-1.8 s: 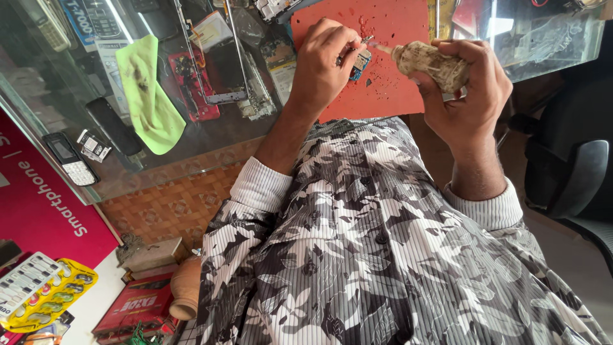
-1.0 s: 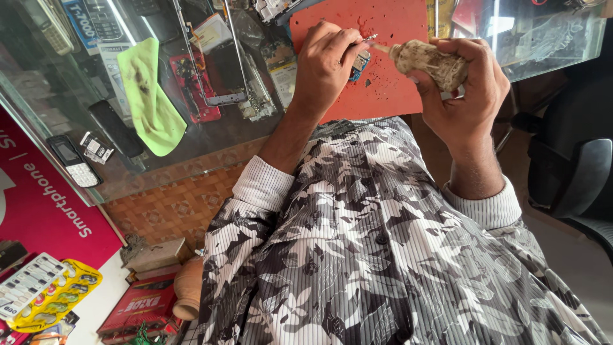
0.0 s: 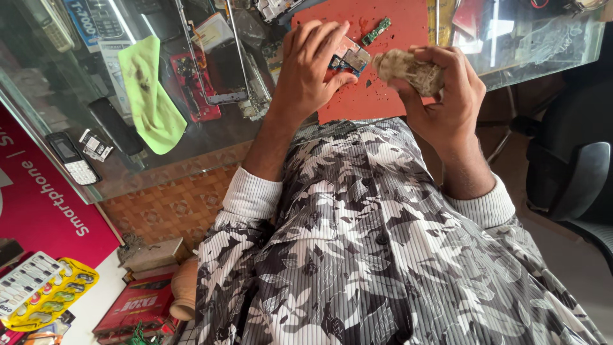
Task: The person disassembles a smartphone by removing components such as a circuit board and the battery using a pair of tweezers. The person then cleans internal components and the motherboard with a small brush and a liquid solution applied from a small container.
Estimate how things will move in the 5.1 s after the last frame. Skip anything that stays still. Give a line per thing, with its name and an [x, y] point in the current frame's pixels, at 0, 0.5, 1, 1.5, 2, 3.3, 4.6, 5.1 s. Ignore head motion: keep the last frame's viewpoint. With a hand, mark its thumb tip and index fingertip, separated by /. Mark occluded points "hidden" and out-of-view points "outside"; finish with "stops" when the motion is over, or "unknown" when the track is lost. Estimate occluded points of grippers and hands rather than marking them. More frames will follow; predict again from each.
grimy squeeze bottle with nozzle: [410, 71] [404, 55] [409, 70] [427, 83] [409, 65] [428, 78] hidden hidden
left hand: [356, 82]/[342, 22] [355, 79]/[329, 15] [358, 78]/[347, 24] [357, 72]/[351, 45] [329, 49]/[331, 40] [335, 66]/[328, 49] [355, 92]/[352, 50] [362, 88]/[353, 56]
right hand: [393, 80]/[422, 55] [384, 63]/[417, 41] [394, 77]/[421, 57] [414, 86]/[444, 65] [391, 73]/[424, 46] [416, 85]/[447, 68] [521, 6]/outside unknown

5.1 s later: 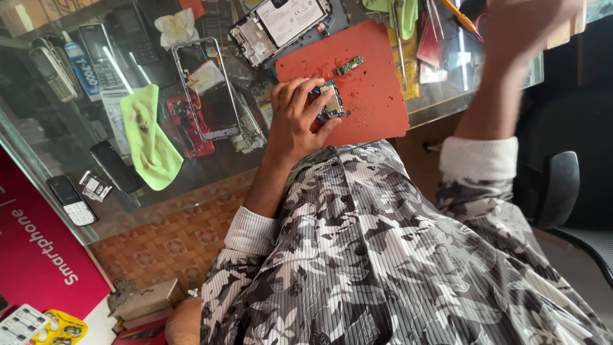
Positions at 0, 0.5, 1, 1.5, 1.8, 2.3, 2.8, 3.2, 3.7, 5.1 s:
blue phone motherboard: [329, 101] [330, 101] [332, 102] [333, 99] [333, 96] [334, 95] [332, 96] [334, 96] [339, 94] [341, 91]
green toothbrush: hidden hidden [341, 89] [345, 105] [343, 100] [343, 94] [334, 110] [326, 112] [333, 114] [346, 86]
left hand: [340, 120]/[329, 94] [342, 122]/[331, 94] [342, 120]/[328, 93] [343, 115]/[329, 92] [343, 113]/[326, 86] [342, 113]/[327, 86] [337, 122]/[328, 88] [328, 118]/[331, 88] [333, 123]/[329, 95] [331, 102]/[330, 93]

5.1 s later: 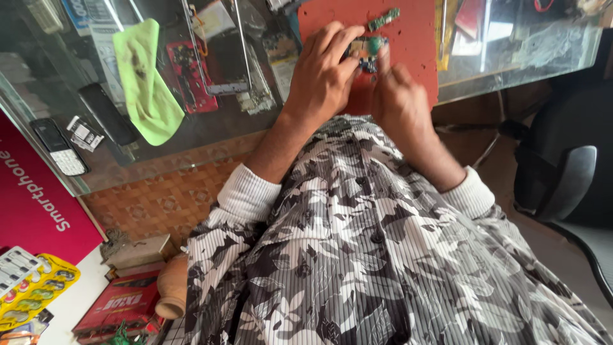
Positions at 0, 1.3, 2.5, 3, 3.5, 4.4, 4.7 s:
blue phone motherboard: [367, 53] [353, 77] [348, 73] [353, 67] [358, 65] [363, 66] [363, 65]
green toothbrush: [374, 46] [368, 54] [368, 50] [364, 79] [358, 82] [373, 79] [378, 77]
left hand: [353, 65]/[354, 54] [366, 89]/[342, 75] [364, 93]/[340, 66] [357, 95]/[354, 56] [352, 93]/[357, 57] [358, 96]/[361, 56] [360, 93]/[360, 53]
right hand: [375, 76]/[380, 31] [390, 74]/[374, 44] [404, 77]/[380, 47] [388, 127]/[380, 82] [370, 123]/[362, 74] [383, 127]/[385, 83] [386, 129]/[388, 81]

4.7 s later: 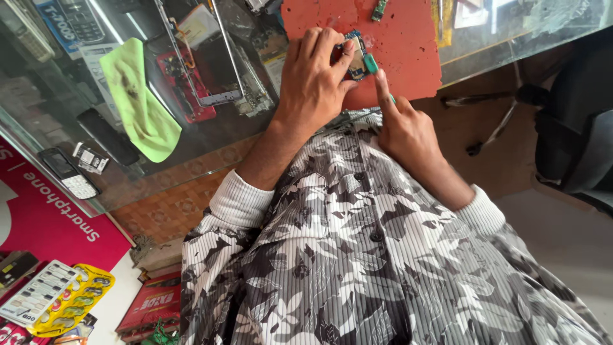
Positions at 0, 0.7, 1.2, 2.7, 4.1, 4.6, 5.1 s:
blue phone motherboard: [354, 55] [354, 52] [354, 51] [358, 55] [359, 73] [332, 71] [334, 68]
green toothbrush: [372, 65] [360, 70] [367, 58] [363, 30] [367, 57] [335, 55] [339, 59]
left hand: [355, 84]/[350, 43] [357, 77]/[352, 39] [355, 79]/[349, 41] [358, 76]/[341, 34] [380, 82]/[339, 47] [343, 95]/[322, 67] [341, 91]/[321, 63]
right hand: [386, 118]/[382, 68] [374, 115]/[368, 64] [383, 108]/[376, 54] [388, 71]/[375, 26] [389, 98]/[380, 62] [375, 99]/[349, 54] [378, 98]/[350, 55]

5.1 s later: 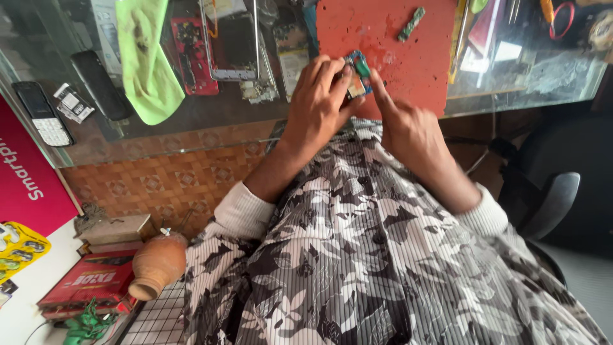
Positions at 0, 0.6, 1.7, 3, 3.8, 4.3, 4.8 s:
blue phone motherboard: [355, 77] [352, 60] [352, 48] [356, 67] [361, 54] [367, 57] [365, 63]
green toothbrush: [363, 69] [372, 59] [348, 57] [390, 57] [363, 57] [360, 49] [349, 62]
left hand: [356, 100]/[345, 69] [338, 56]/[348, 57] [335, 51]/[346, 52] [357, 58]/[349, 52] [363, 81]/[348, 45] [363, 85]/[348, 48] [361, 85]/[346, 52]
right hand: [389, 115]/[375, 68] [395, 110]/[388, 62] [371, 112]/[367, 65] [400, 102]/[398, 46] [384, 117]/[376, 61] [381, 103]/[365, 43] [378, 97]/[354, 55]

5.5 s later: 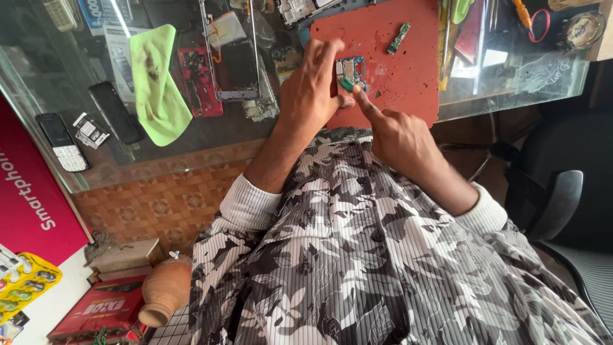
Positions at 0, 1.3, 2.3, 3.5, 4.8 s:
grimy squeeze bottle with nozzle: hidden hidden [569, 35] [504, 102] [490, 110]
blue phone motherboard: [351, 76] [350, 78] [358, 76] [359, 95] [361, 92]
green toothbrush: [348, 85] [365, 104] [488, 48] stops
left hand: [355, 103]/[335, 51] [351, 101]/[335, 61] [354, 92]/[358, 48] [369, 123]/[369, 63] [371, 114]/[374, 55]
right hand: [375, 119]/[351, 78] [382, 146]/[374, 105] [562, 45]/[600, 24] [489, 126]/[524, 77] [461, 131]/[506, 84]

